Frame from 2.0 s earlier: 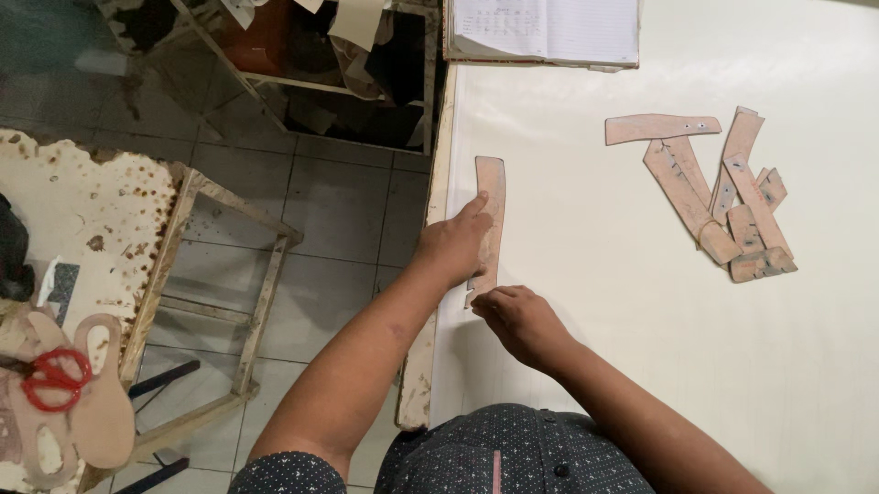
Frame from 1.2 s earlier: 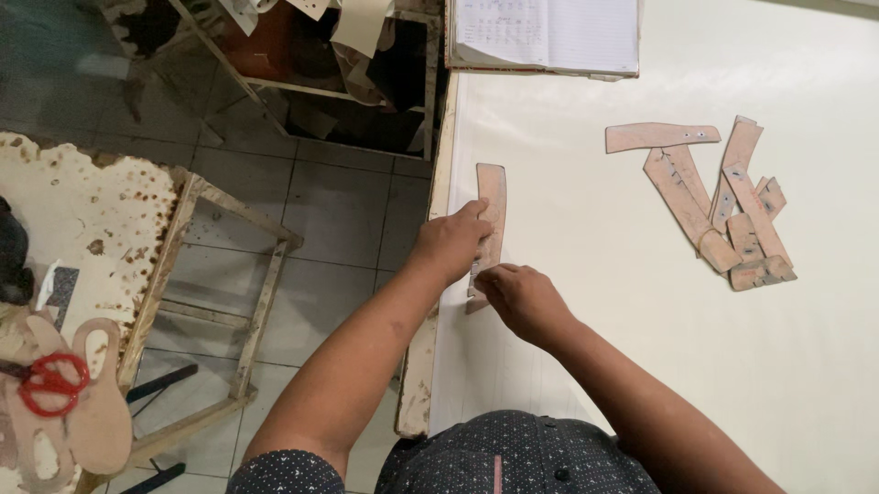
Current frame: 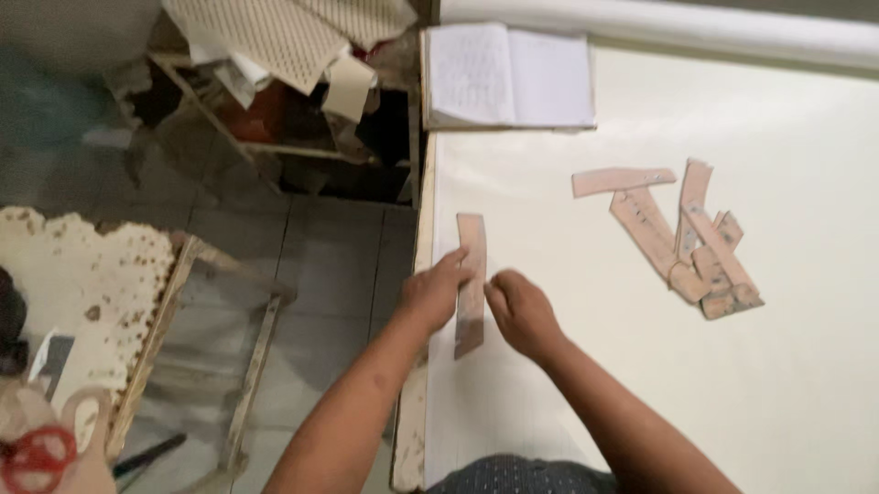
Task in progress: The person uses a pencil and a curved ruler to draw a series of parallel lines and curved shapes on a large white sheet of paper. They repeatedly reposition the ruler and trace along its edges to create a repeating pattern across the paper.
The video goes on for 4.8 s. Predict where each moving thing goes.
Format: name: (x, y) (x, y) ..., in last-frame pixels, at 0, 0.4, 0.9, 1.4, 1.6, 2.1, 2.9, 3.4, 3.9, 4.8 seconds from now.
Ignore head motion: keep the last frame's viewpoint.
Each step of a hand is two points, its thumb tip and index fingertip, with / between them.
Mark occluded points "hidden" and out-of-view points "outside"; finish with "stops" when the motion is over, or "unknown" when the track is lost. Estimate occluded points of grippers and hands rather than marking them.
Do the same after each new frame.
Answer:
curved notched cardboard ruler template: (471, 284) (473, 283) (531, 307) (515, 296) stops
left hand: (469, 273)/(465, 246) (482, 293)/(458, 270) (514, 295)/(527, 284) (499, 342)/(504, 284) (499, 343)/(503, 286) (499, 329)/(508, 289) (499, 339)/(501, 291) (499, 337)/(500, 293) (498, 337)/(500, 291) (521, 350)/(521, 306)
right hand: (487, 285)/(491, 286) (506, 322)/(485, 302) (542, 332)/(532, 328) (528, 327)/(528, 309) (527, 338)/(526, 307) (526, 342)/(526, 310) (526, 340)/(525, 310) (525, 340)/(525, 309) (526, 338)/(525, 307) (529, 275)/(527, 277)

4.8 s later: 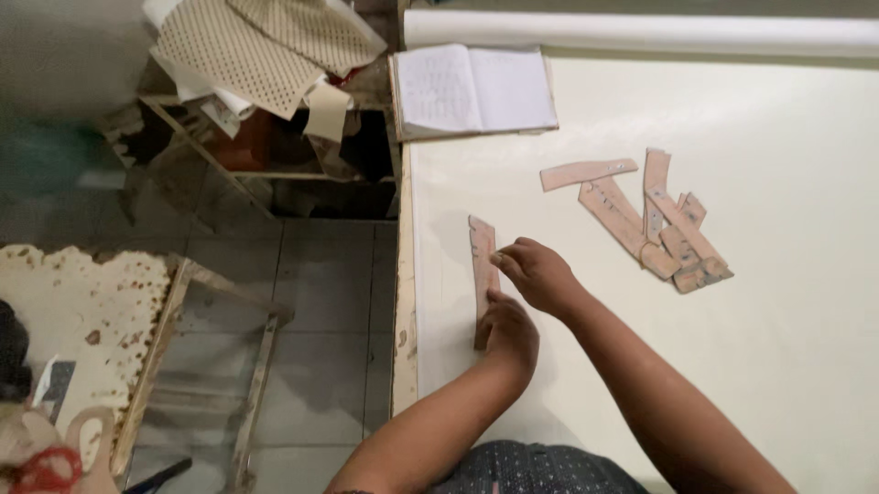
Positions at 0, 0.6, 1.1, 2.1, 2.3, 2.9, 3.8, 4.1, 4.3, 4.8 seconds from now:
thin pencil: hidden hidden hidden hidden hidden (471, 200) (509, 310) (510, 348) (506, 349) hidden
left hand: (501, 335)/(497, 294) (512, 343)/(523, 304) (511, 315)/(506, 269) (481, 307)/(481, 282) (481, 311)/(483, 281) (483, 303)/(484, 282) (484, 321)/(488, 287) (483, 327)/(485, 289) (484, 330)/(485, 289) (481, 317)/(484, 292)
right hand: (496, 258)/(497, 263) (475, 329)/(476, 330) (476, 262)/(474, 262) (466, 219)/(469, 222) (462, 207)/(463, 209) (461, 190)/(463, 193) (512, 312)/(512, 310) (515, 354)/(516, 350) (510, 356)/(510, 350) (487, 339)/(487, 337)

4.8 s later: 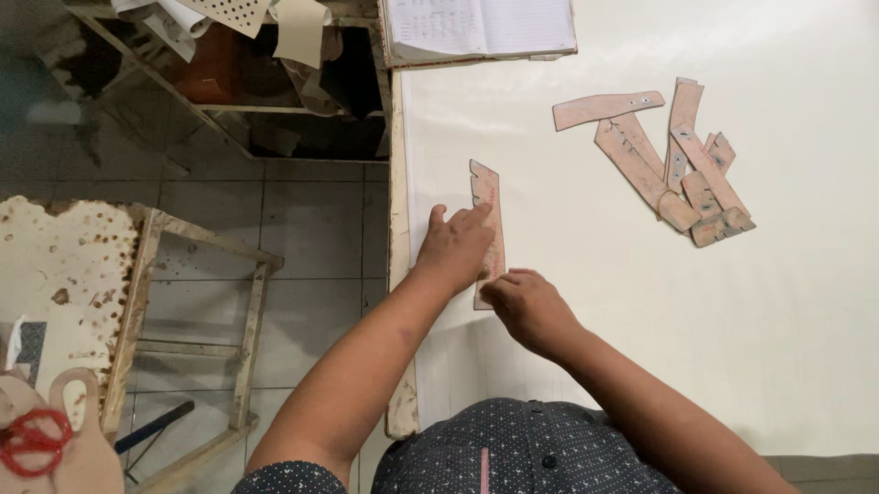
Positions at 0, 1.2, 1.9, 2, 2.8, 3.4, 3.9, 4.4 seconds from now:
curved notched cardboard ruler template: (490, 236) (539, 229) (525, 233) stops
left hand: (480, 274)/(483, 246) (515, 280)/(510, 211) (511, 279)/(511, 216) (511, 281)/(512, 218) (513, 281)/(513, 219) (514, 281)/(514, 220) (511, 281)/(520, 240) (526, 296)/(530, 271)
right hand: (487, 299)/(487, 296) (547, 259)/(550, 253) (541, 282)/(538, 250) (541, 283)/(538, 250) (541, 285)/(539, 252) (541, 286)/(538, 252) (541, 286)/(539, 253) (517, 222)/(522, 224)

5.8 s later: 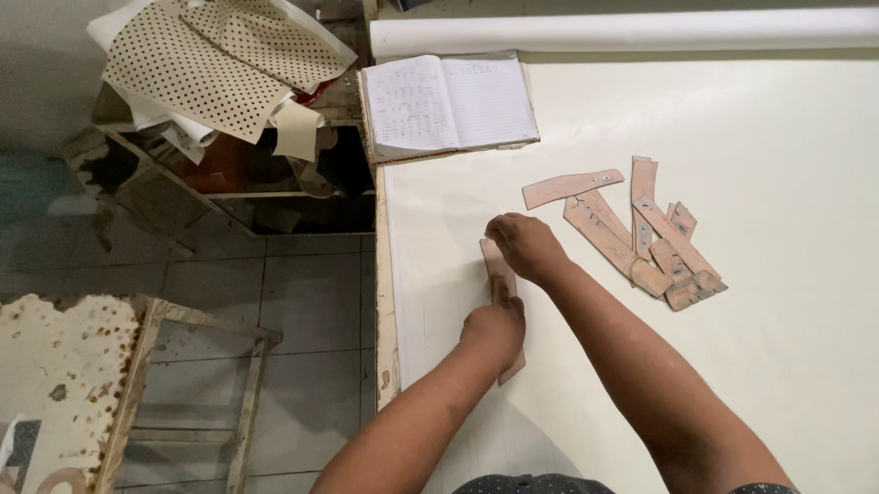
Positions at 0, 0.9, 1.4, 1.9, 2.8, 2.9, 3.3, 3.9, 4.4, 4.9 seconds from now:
curved notched cardboard ruler template: (505, 309) (505, 314) (506, 316) (505, 314) (505, 312) (505, 311) (506, 314) (555, 311) (592, 327) (574, 303)
thin pencil: hidden (534, 370) (513, 394) (514, 369) hidden hidden hidden hidden hidden hidden
left hand: (495, 338)/(508, 290) (505, 354)/(507, 295) (507, 358)/(507, 302) (505, 352)/(506, 304) (491, 313)/(503, 309) (492, 312)/(504, 308) (500, 307)/(515, 293) (484, 333)/(469, 292) (489, 332)/(475, 291) (488, 328)/(478, 290)
right hand: (481, 227)/(480, 228) (539, 374)/(539, 369) (517, 401)/(517, 394) (520, 374)/(519, 370) (513, 342)/(511, 337) (512, 338)/(510, 335) (515, 319)/(517, 315) (556, 345)/(580, 314) (613, 302)/(606, 298) (590, 300)/(595, 280)

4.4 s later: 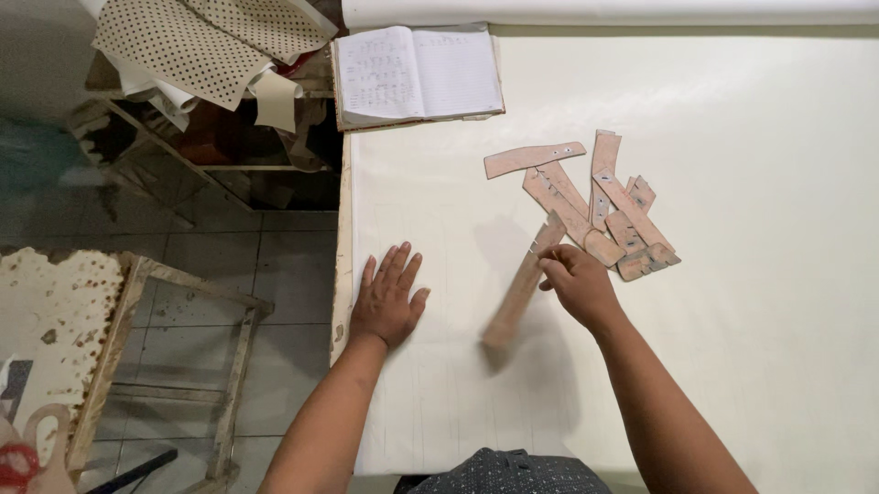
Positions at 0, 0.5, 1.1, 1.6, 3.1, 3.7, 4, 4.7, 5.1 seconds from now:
curved notched cardboard ruler template: (523, 285) (513, 265) (503, 268) (497, 272) stops
left hand: (428, 288)/(419, 250) (429, 285)/(423, 250) (490, 312)/(489, 264) (485, 314)/(485, 268) (486, 315)/(485, 268) (483, 317)/(483, 270) (483, 318)/(483, 270) (483, 314)/(483, 266) (491, 311)/(499, 298)
right hand: (543, 261)/(540, 259) (527, 262)/(536, 244) (519, 306)/(517, 269) (513, 310)/(512, 273) (513, 312)/(511, 274) (510, 314)/(508, 276) (510, 316)/(507, 276) (509, 311)/(507, 273) (513, 304)/(515, 267)

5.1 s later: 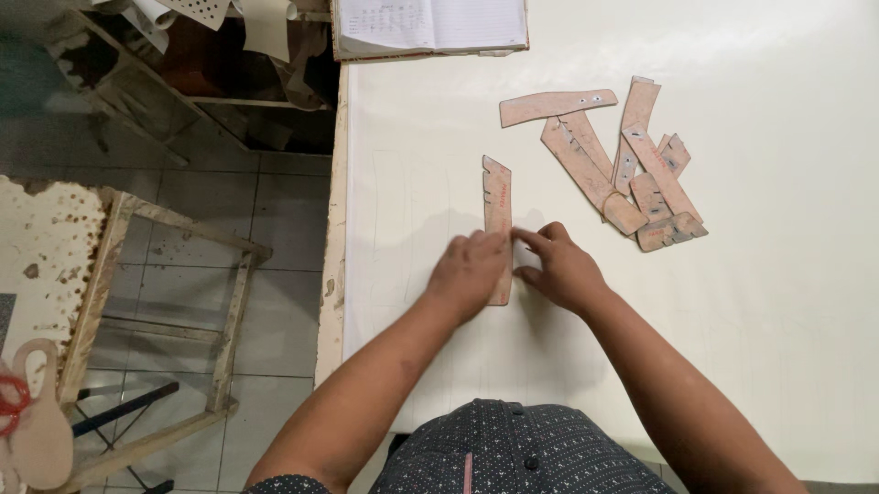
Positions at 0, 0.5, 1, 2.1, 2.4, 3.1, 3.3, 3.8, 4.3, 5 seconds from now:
thin pencil: hidden hidden hidden hidden (489, 157) (510, 155) (514, 160) (518, 297) (507, 303) hidden
bundle of cardboard templates: (618, 167) (618, 167) (618, 167) (618, 167) (618, 167) (618, 167) (618, 167) (618, 167) (618, 167) (650, 112)
left hand: (491, 272)/(502, 257) (524, 312)/(518, 281) (522, 310)/(519, 278) (495, 267)/(497, 228) (495, 254)/(503, 227) (492, 254)/(495, 190) (493, 271)/(499, 205) (498, 274)/(495, 232) (499, 274)/(496, 231) (513, 273)/(484, 242)
right hand: (516, 266)/(522, 226) (473, 275)/(477, 274) (483, 261)/(486, 265) (486, 165)/(486, 164) (487, 149)/(489, 151) (507, 143)/(509, 144) (514, 152)/(516, 152) (524, 304)/(524, 300) (512, 308)/(513, 304) (624, 159)/(627, 135)

